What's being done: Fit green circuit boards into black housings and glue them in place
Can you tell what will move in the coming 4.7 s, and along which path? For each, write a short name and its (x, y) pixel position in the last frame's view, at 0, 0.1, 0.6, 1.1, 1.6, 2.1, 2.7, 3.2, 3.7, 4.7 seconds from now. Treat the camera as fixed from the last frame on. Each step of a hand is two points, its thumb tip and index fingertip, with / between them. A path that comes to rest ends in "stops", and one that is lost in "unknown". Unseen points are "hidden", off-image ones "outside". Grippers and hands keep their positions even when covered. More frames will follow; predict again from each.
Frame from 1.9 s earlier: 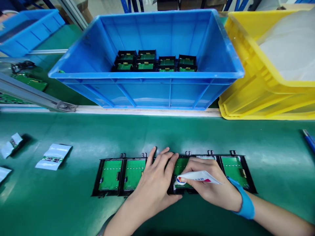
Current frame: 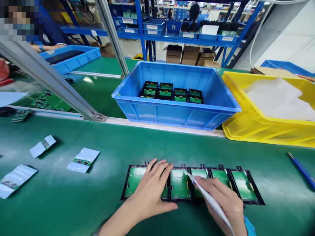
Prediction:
white glue tube: (212, 202) (205, 202) (196, 200) (197, 200) (197, 200) (197, 203) (203, 176) (198, 179) (189, 184) (190, 181)
right hand: (204, 190)/(194, 182) (203, 190)/(192, 179) (197, 192)/(186, 179) (198, 194)/(187, 180) (198, 194)/(187, 181) (198, 195)/(187, 183) (194, 173)/(192, 178) (183, 180)/(183, 185) (175, 185)/(178, 192) (175, 183)/(177, 189)

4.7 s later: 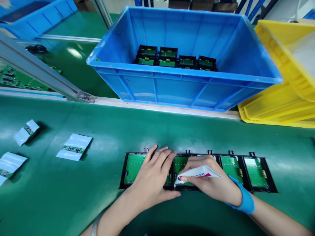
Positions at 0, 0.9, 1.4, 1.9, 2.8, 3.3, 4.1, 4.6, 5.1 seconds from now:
white glue tube: (198, 173) (198, 180) (210, 159) (202, 173) (168, 190) (167, 190) (165, 190) (164, 191) (162, 191)
left hand: (180, 192)/(178, 155) (180, 193)/(177, 154) (177, 199)/(175, 151) (158, 191)/(162, 153) stops
right hand: (179, 175)/(182, 181) (185, 176)/(180, 183) (188, 169)/(190, 170) (183, 167)/(179, 167) (172, 180)/(163, 173) (171, 178)/(163, 174) (169, 180)/(162, 175) stops

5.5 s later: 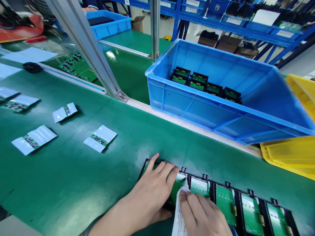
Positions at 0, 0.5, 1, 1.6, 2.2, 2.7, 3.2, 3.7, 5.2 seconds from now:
white glue tube: (180, 213) (179, 213) (258, 187) (227, 168) (188, 184) (187, 190) (188, 189) stops
left hand: (173, 205)/(180, 170) (174, 204)/(180, 171) (168, 212)/(181, 170) (168, 205)/(178, 161) (168, 198)/(176, 162) (167, 194)/(176, 160) unknown
right hand: (190, 203)/(180, 194) (188, 202)/(179, 195) (220, 180)/(219, 183) (203, 175)/(200, 170) (170, 187)/(171, 192) (171, 188)/(171, 197) (167, 191)/(172, 195) (169, 189)/(174, 194) (173, 185)/(172, 194)

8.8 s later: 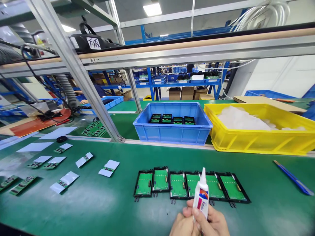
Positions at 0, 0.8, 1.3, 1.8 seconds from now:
white glue tube: hidden (199, 192) (175, 196) (160, 165)

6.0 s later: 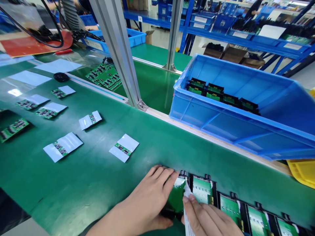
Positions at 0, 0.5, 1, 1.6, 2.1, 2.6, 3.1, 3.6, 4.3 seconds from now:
white glue tube: hidden hidden hidden (218, 184) (192, 197) (192, 201) (192, 200) stops

